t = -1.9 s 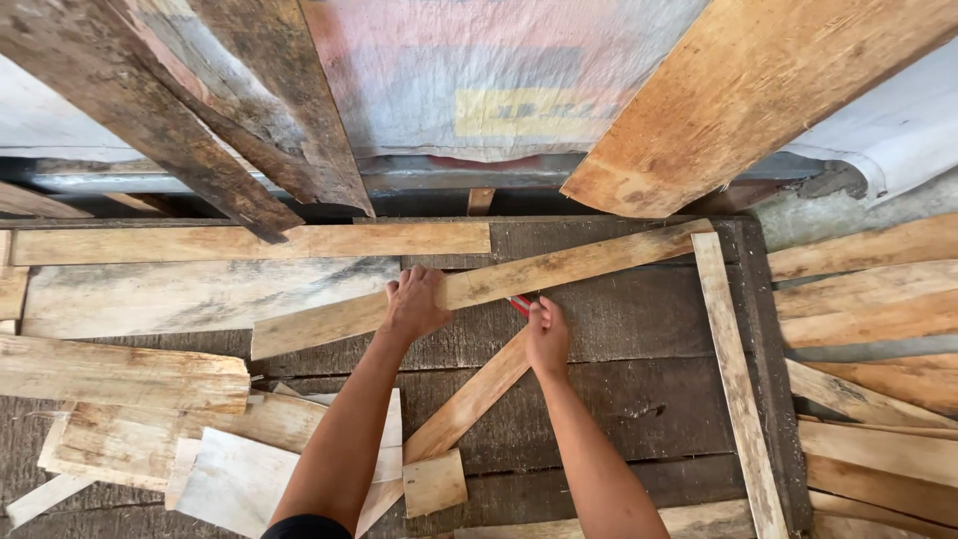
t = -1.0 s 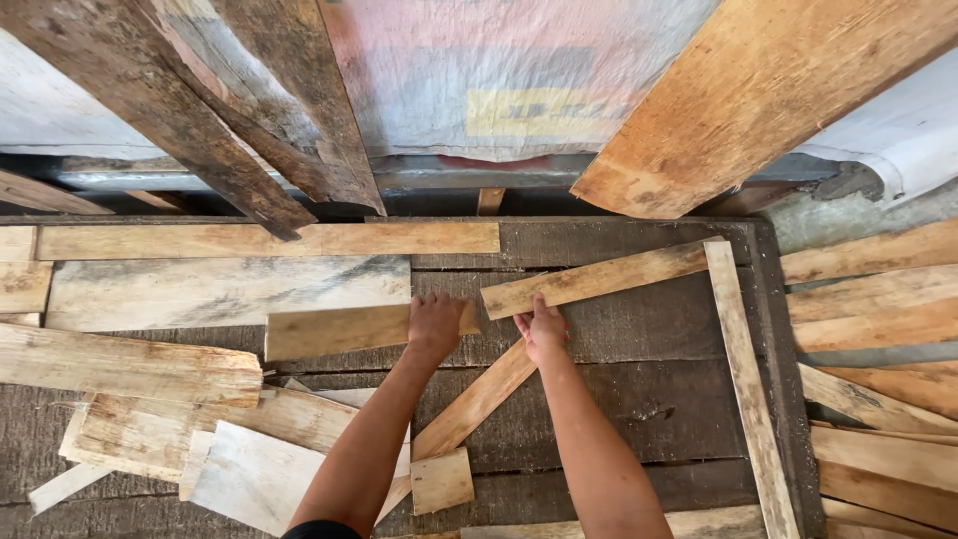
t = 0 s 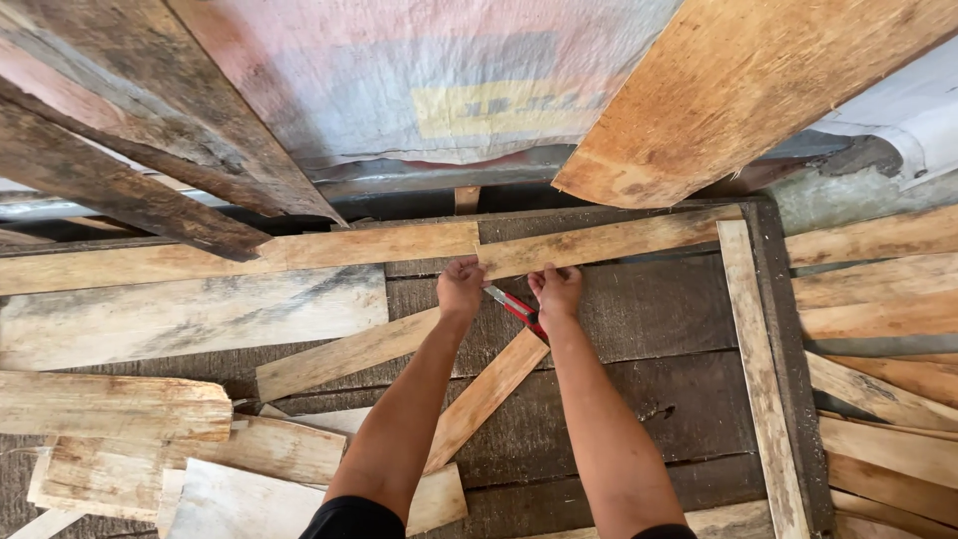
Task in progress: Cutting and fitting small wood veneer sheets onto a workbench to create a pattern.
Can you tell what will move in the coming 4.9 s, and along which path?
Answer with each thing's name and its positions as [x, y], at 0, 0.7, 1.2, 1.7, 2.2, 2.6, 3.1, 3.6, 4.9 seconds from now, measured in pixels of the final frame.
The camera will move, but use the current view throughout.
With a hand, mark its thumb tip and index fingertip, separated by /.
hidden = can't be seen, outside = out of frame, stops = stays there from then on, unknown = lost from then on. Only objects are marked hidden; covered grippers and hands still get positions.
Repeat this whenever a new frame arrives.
red utility knife: [516, 310] [516, 310] [516, 310] [516, 297] [537, 258] [528, 257] [527, 257] [520, 243] [549, 251]
left hand: [481, 266]/[478, 260] [487, 257]/[481, 245] [492, 262]/[484, 236] [471, 272]/[484, 239] [461, 277]/[483, 239] [462, 278]/[481, 239] [467, 281]/[481, 242] [471, 274]/[484, 243] [477, 272]/[486, 243]
right hand: [548, 261]/[549, 263] [556, 253]/[575, 250] [541, 252]/[562, 230] [511, 307]/[520, 289] [532, 262]/[542, 244] [526, 263]/[535, 245] [526, 263]/[534, 244] [519, 247]/[525, 230] [546, 253]/[553, 239]

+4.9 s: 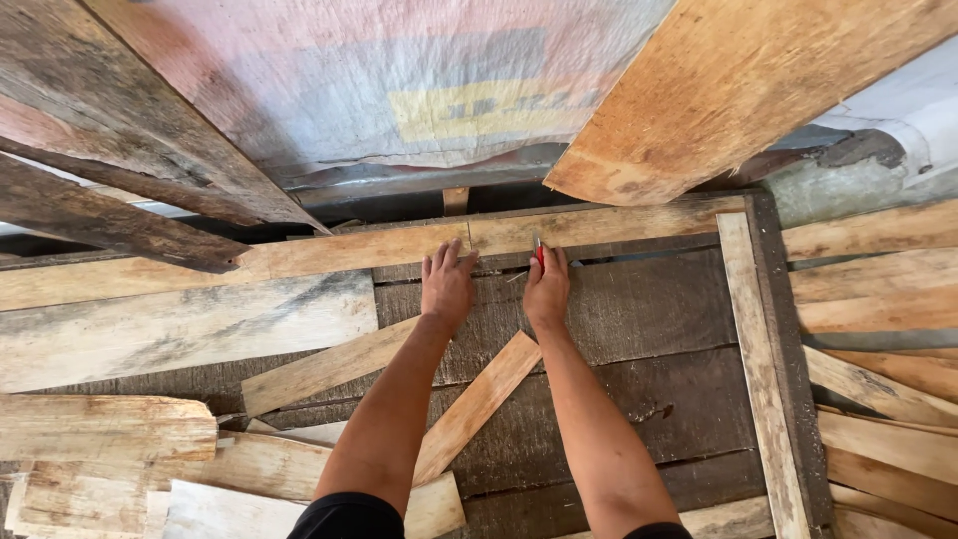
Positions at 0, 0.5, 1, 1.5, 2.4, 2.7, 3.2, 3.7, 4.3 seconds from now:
red utility knife: [539, 256] [559, 290] [553, 384] [558, 416] [665, 467] [704, 511] outside outside outside
veneer strip with grey-white stained end: [704, 524] [704, 524] [704, 524] [704, 524] [704, 524] [704, 524] outside outside outside
left hand: [466, 279]/[474, 248] [469, 297]/[472, 259] [486, 402]/[475, 364] [495, 447]/[477, 390] [590, 508]/[582, 466] [592, 529]/[587, 492] outside outside outside
right hand: [536, 257]/[543, 243] [553, 292]/[562, 276] [546, 389]/[555, 375] [558, 420]/[567, 405] [659, 474]/[664, 460] [697, 516]/[704, 507] outside outside outside

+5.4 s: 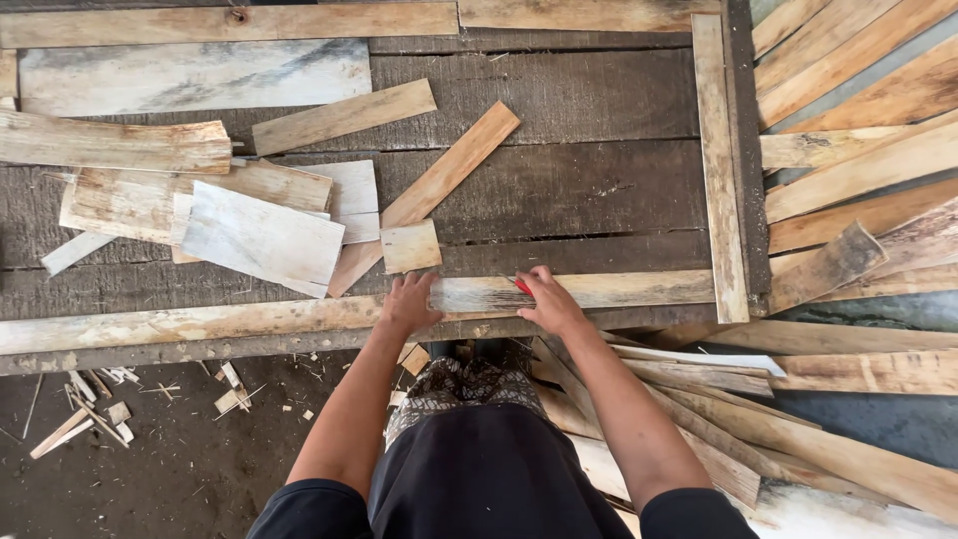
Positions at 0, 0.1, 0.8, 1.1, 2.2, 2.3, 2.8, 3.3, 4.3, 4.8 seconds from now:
red utility knife: [522, 286] [525, 286] [530, 280] [521, 281] [526, 291] [517, 293] [494, 306] [508, 254] [521, 291] [523, 292]
veneer strip with grey-white stained end: [572, 290] [574, 292] [576, 288] [574, 288] [557, 241] [557, 241] [557, 241] [556, 237] [567, 295] [567, 299]
left hand: [439, 318]/[434, 275] [441, 316]/[434, 274] [440, 304]/[435, 271] [440, 313]/[436, 272] [479, 327]/[481, 297] [478, 328]/[481, 298] [470, 332]/[473, 304] [449, 303]/[449, 282] [430, 294]/[423, 293] [414, 302]/[421, 292]
right hand: [519, 315]/[520, 273] [520, 315]/[520, 273] [519, 305]/[526, 277] [523, 312]/[519, 267] [521, 299]/[527, 292] [513, 303]/[521, 290] [490, 319]/[496, 295] [506, 268]/[520, 253] [517, 314]/[532, 289] [517, 309]/[533, 291]

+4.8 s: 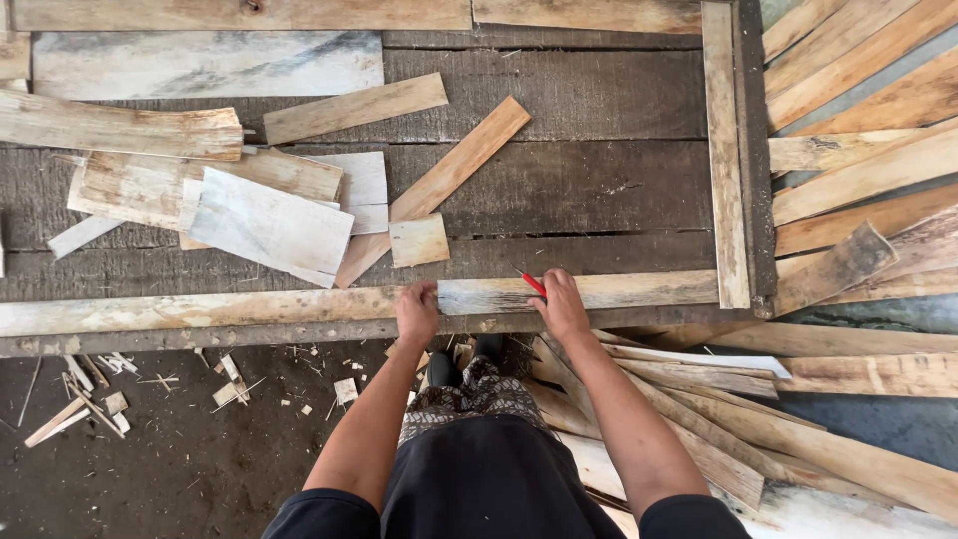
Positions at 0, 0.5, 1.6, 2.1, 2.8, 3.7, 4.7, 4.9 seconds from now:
red utility knife: [534, 284] [535, 286] [499, 291] [435, 311] [432, 318] [430, 319] [490, 269] [488, 254]
left hand: [426, 294]/[432, 285] [437, 300]/[436, 282] [426, 310]/[430, 293] [413, 315]/[425, 301] [414, 321]/[425, 303] [414, 316]/[426, 301] [431, 314]/[421, 301] [433, 315]/[424, 299]
right hand: [528, 302]/[544, 284] [528, 303]/[544, 286] [488, 300]/[503, 301] [433, 325]/[442, 318] [425, 332]/[437, 327] [423, 338]/[439, 329] [491, 288]/[496, 275] [489, 270]/[493, 259]

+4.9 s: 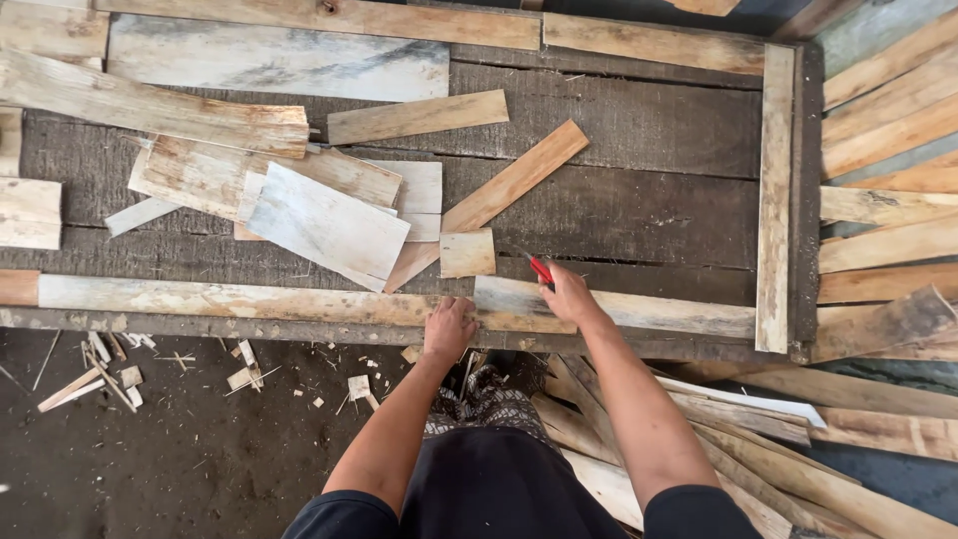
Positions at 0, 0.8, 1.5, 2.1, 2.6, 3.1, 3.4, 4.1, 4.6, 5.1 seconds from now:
red utility knife: [540, 271] [511, 299] [496, 320] [495, 323] [494, 322] stops
veneer strip with grey-white stained end: [615, 308] [603, 276] stops
left hand: [477, 326]/[470, 309] [473, 320]/[478, 306] [467, 329]/[481, 311] [468, 328]/[481, 313] [467, 329]/[480, 314] [467, 327]/[481, 310] [467, 328]/[480, 312] [466, 327]/[481, 310] [463, 336]/[484, 295] [464, 335]/[486, 291]
right hand: [540, 288]/[544, 277] [508, 317]/[518, 293] [495, 338]/[505, 303] [493, 340]/[504, 305] stops

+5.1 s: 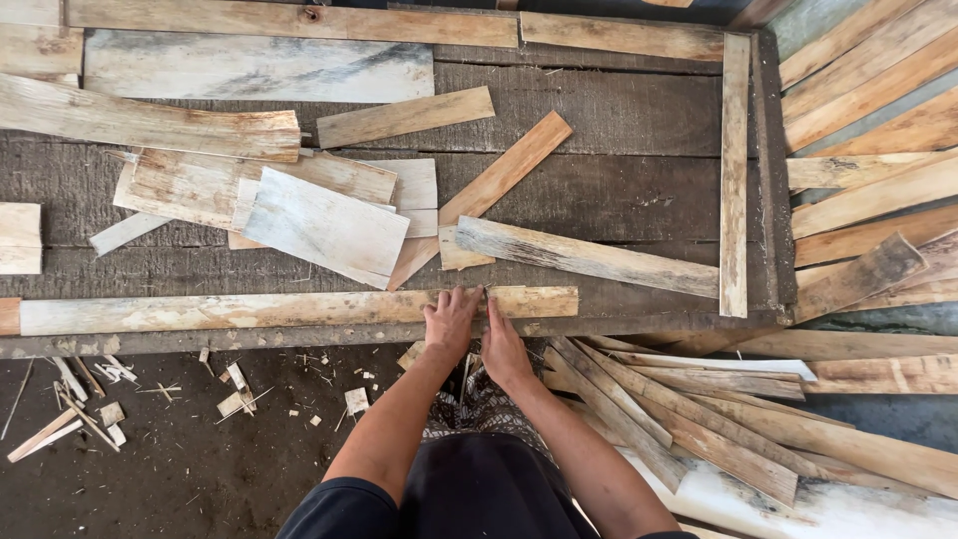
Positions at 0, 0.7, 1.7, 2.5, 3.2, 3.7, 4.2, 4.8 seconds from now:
red utility knife: [486, 307] [485, 312] hidden [493, 307] [493, 306] [491, 308] [495, 315] [500, 324]
right hand: [487, 330]/[497, 294] [487, 336]/[495, 296] [485, 359]/[496, 324] [493, 325]/[501, 292] [492, 325]/[502, 292] [490, 325]/[498, 292] [494, 346]/[501, 309] [503, 349]/[507, 318]

